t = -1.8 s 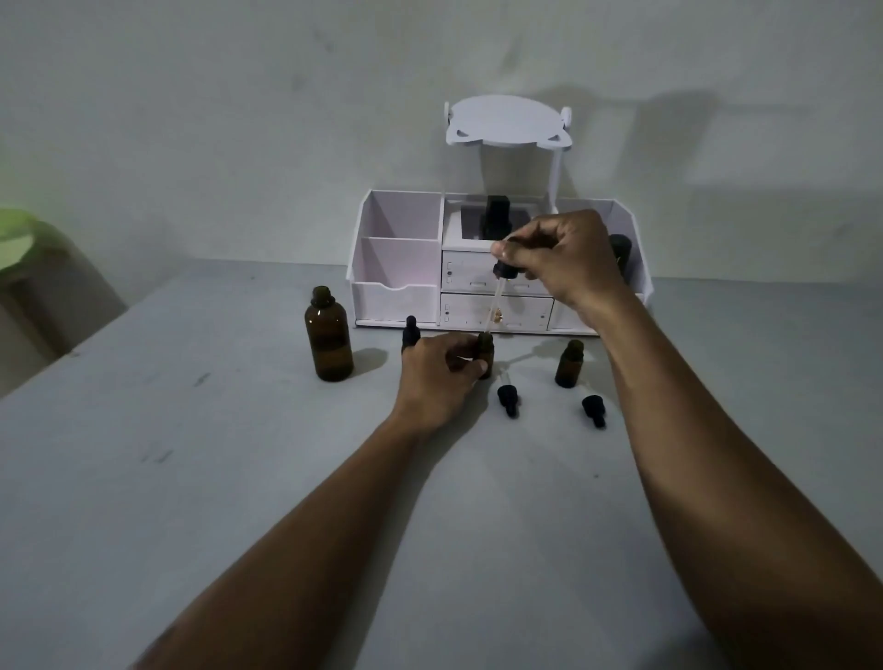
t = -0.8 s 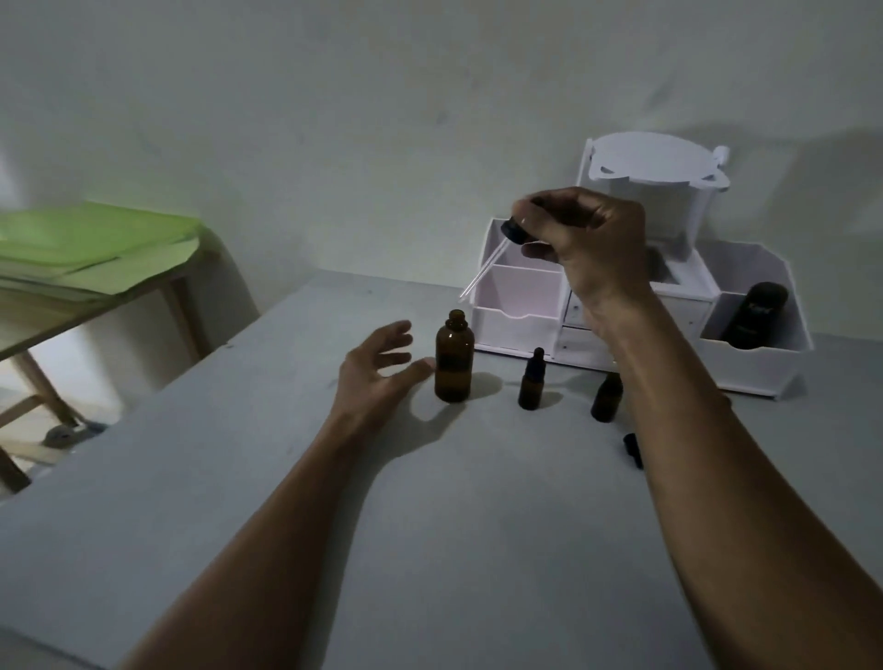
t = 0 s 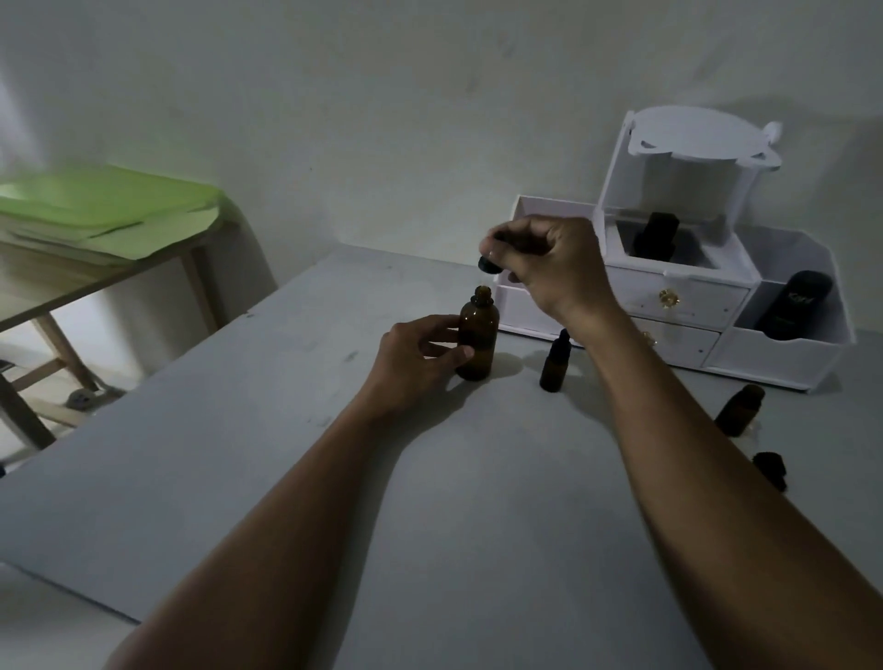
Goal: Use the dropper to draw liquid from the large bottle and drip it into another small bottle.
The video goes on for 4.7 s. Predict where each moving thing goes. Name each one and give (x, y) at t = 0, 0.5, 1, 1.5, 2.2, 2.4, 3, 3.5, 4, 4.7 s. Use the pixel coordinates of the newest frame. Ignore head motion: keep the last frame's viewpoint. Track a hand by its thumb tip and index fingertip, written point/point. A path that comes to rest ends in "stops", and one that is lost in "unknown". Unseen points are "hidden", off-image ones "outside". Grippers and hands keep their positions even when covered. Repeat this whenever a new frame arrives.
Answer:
large glass dropper with black cap: (491, 263) (482, 295) (488, 259) (671, 160) (704, 279) (692, 290) (689, 297) (724, 260) (600, 222) (496, 245)
left hand: (466, 349)/(463, 314) (466, 351)/(462, 316) (465, 354)/(461, 319) (528, 323)/(528, 295) (650, 399)/(638, 366) (648, 395)/(640, 367) (640, 391)/(640, 364) (653, 402)/(624, 352) (475, 312)/(449, 278) (480, 340)/(470, 307)
right hand: (486, 244)/(489, 236) (477, 272)/(481, 270) (485, 238)/(488, 236) (691, 115)/(686, 114) (712, 250)/(711, 247) (696, 264)/(700, 261) (693, 269)/(698, 269) (731, 224)/(731, 228) (616, 202)/(623, 197) (496, 230)/(502, 210)

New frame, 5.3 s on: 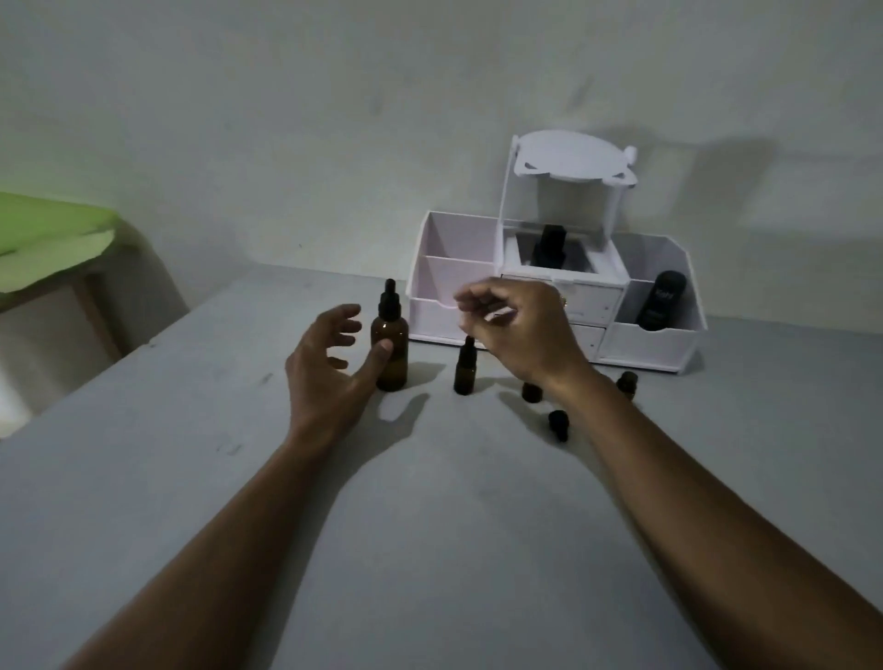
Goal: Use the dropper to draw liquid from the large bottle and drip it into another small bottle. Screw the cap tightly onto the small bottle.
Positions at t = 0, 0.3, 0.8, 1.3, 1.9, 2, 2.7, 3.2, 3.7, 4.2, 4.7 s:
small black dropper cap: (559, 423) (559, 423) (578, 351) (560, 334) (552, 343) (547, 352) (542, 358) stops
left hand: (385, 343)/(359, 306) (481, 365)/(480, 341) (537, 396)/(518, 353) (542, 387)/(538, 362) (543, 387)/(542, 363) (542, 388)/(544, 365) (542, 387)/(548, 369) (546, 392)/(550, 373) (547, 395)/(553, 379) (477, 354)/(467, 322) (404, 357)/(379, 320)
right hand: (464, 318)/(460, 297) (579, 411)/(541, 394) (575, 357)/(575, 340) (559, 332)/(564, 318) (548, 342)/(553, 333) (541, 351)/(548, 341) (547, 355)/(549, 339) (539, 351)/(552, 340) (538, 353)/(550, 336) (533, 297)/(536, 279) (384, 285)/(391, 277)

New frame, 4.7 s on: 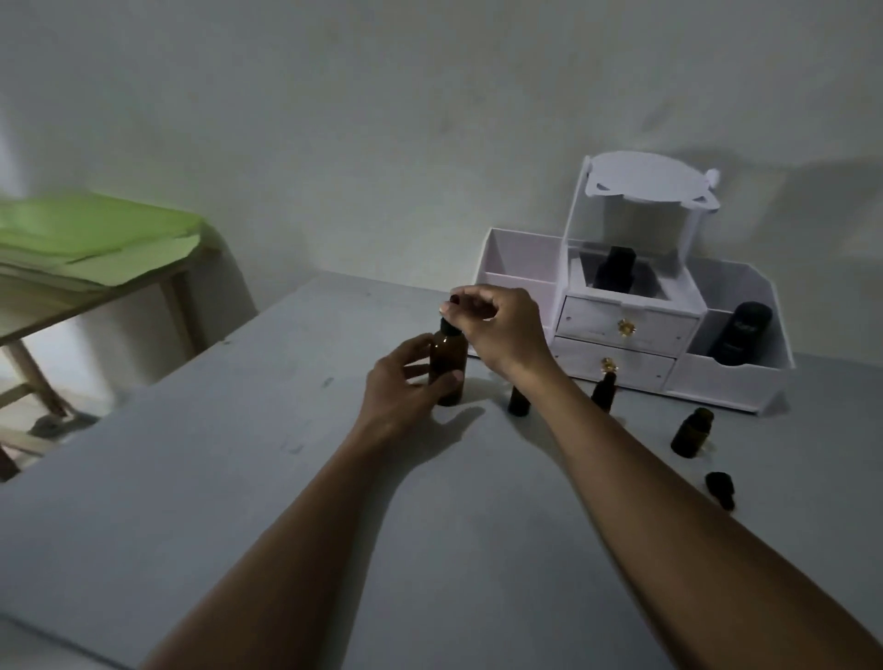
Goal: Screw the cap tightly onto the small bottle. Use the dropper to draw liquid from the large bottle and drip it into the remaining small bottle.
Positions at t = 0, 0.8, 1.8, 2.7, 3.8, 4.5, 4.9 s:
large glass dropper with black cap: (451, 321) (450, 309) (792, 310) (754, 346) (600, 252) (476, 265) (451, 324)
left hand: (460, 374)/(436, 335) (448, 376)/(435, 343) (711, 440)/(667, 387) (701, 439)/(703, 415) (448, 329)/(439, 304) (449, 363)/(444, 335) (448, 365)/(441, 338)
right hand: (446, 301)/(452, 294) (446, 289)/(448, 290) (778, 287)/(788, 286) (745, 326)/(752, 324) (604, 231)/(608, 223) (477, 248)/(475, 242) (445, 308)/(447, 302)

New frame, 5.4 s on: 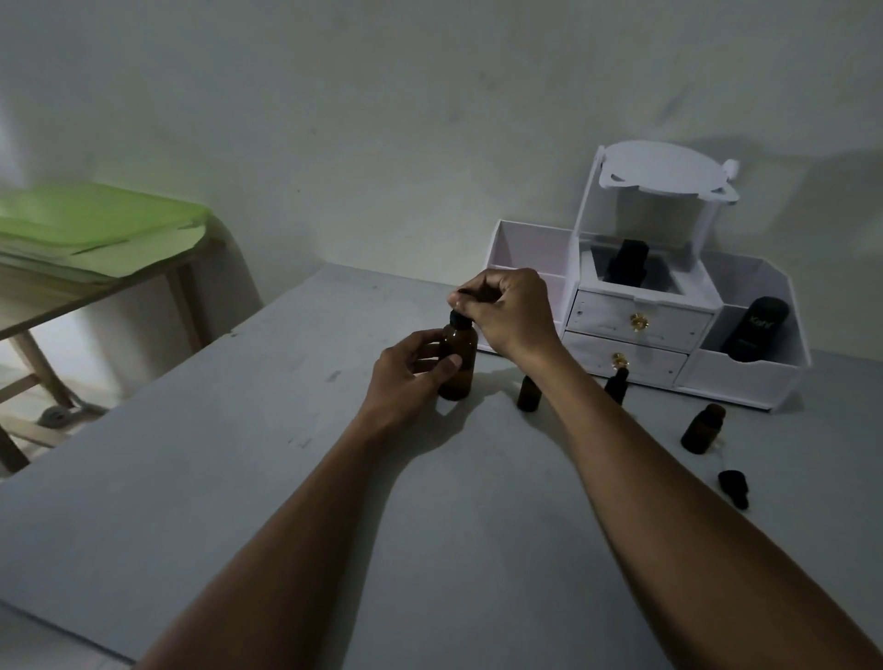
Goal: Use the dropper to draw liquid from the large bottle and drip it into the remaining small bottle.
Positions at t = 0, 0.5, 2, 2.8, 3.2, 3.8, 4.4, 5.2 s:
large glass dropper with black cap: (461, 316) (535, 200) (769, 343) (794, 291) (586, 239) (515, 251) (460, 315) (467, 292)
left hand: (456, 359)/(448, 331) (465, 342)/(425, 294) (715, 434)/(718, 412) (666, 414)/(653, 364) (450, 342)/(426, 301) (455, 364)/(451, 332) stops
right hand: (453, 296)/(456, 295) (538, 172)/(539, 172) (760, 322)/(770, 325) (790, 260)/(804, 256) (591, 215)/(596, 211) (516, 228)/(517, 223) (456, 300)/(458, 292) (459, 273)/(464, 273)

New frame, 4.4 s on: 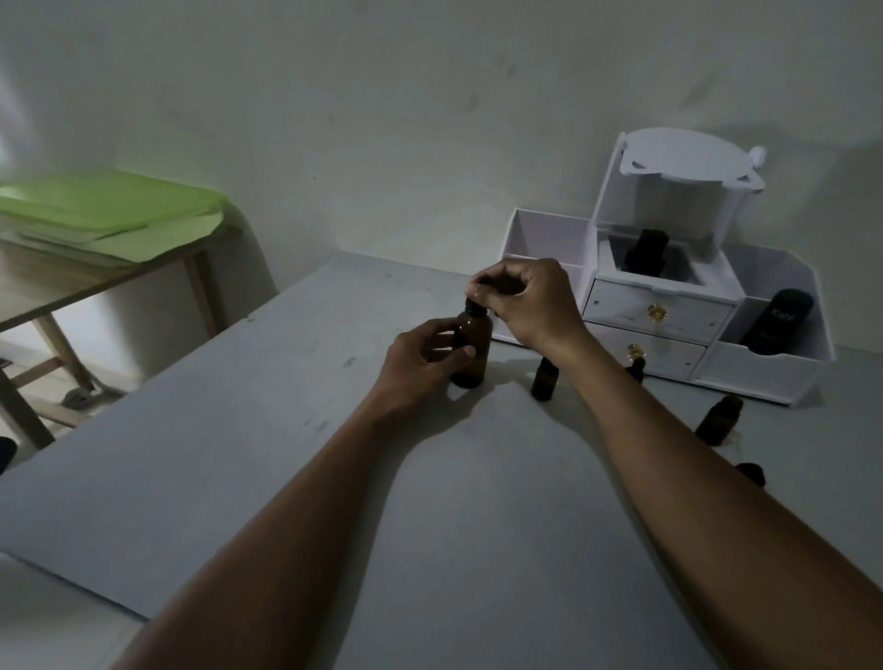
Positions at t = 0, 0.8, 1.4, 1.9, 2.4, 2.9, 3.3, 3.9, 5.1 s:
large glass dropper with black cap: (476, 304) (484, 280) (762, 228) (833, 303) (804, 321) (791, 328) (789, 331) (837, 263) (487, 268)
left hand: (471, 348)/(464, 318) (469, 353)/(464, 318) (594, 358)/(590, 338) (739, 421)/(695, 374) (740, 430)/(729, 403) (740, 431)/(727, 400) (732, 429)/(721, 396) (720, 441)/(697, 389) (478, 350)/(465, 315)
right hand: (472, 288)/(474, 280) (476, 261)/(481, 261) (778, 195)/(776, 194) (831, 276)/(836, 274) (796, 294)/(806, 294) (781, 308)/(789, 310) (782, 310)/(789, 313) (844, 234)/(851, 231) (483, 255)/(485, 240)

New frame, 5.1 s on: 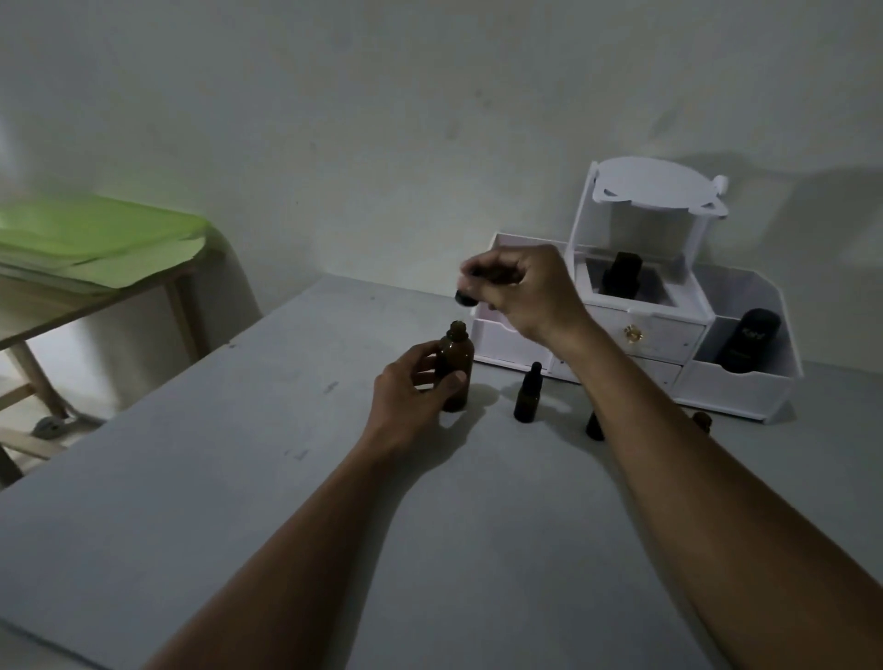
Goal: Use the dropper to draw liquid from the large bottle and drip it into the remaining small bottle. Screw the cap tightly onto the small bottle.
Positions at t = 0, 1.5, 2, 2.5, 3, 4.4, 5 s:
large glass dropper with black cap: (468, 294) (462, 323) (462, 323) (462, 323) (462, 323) (462, 323) hidden
small black dropper cap: hidden (781, 402) (739, 383) (705, 413) (699, 415) (703, 417) hidden
left hand: (461, 375)/(448, 340) (706, 449)/(675, 400) (703, 444)/(691, 409) (699, 445)/(700, 418) (701, 447)/(699, 421) (707, 450)/(700, 413) (485, 332)/(480, 308)
right hand: (464, 282)/(465, 267) (783, 409)/(783, 389) (744, 389)/(742, 369) (699, 409)/(712, 399) (708, 411)/(707, 392) (699, 416)/(711, 394) (615, 327)/(616, 307)

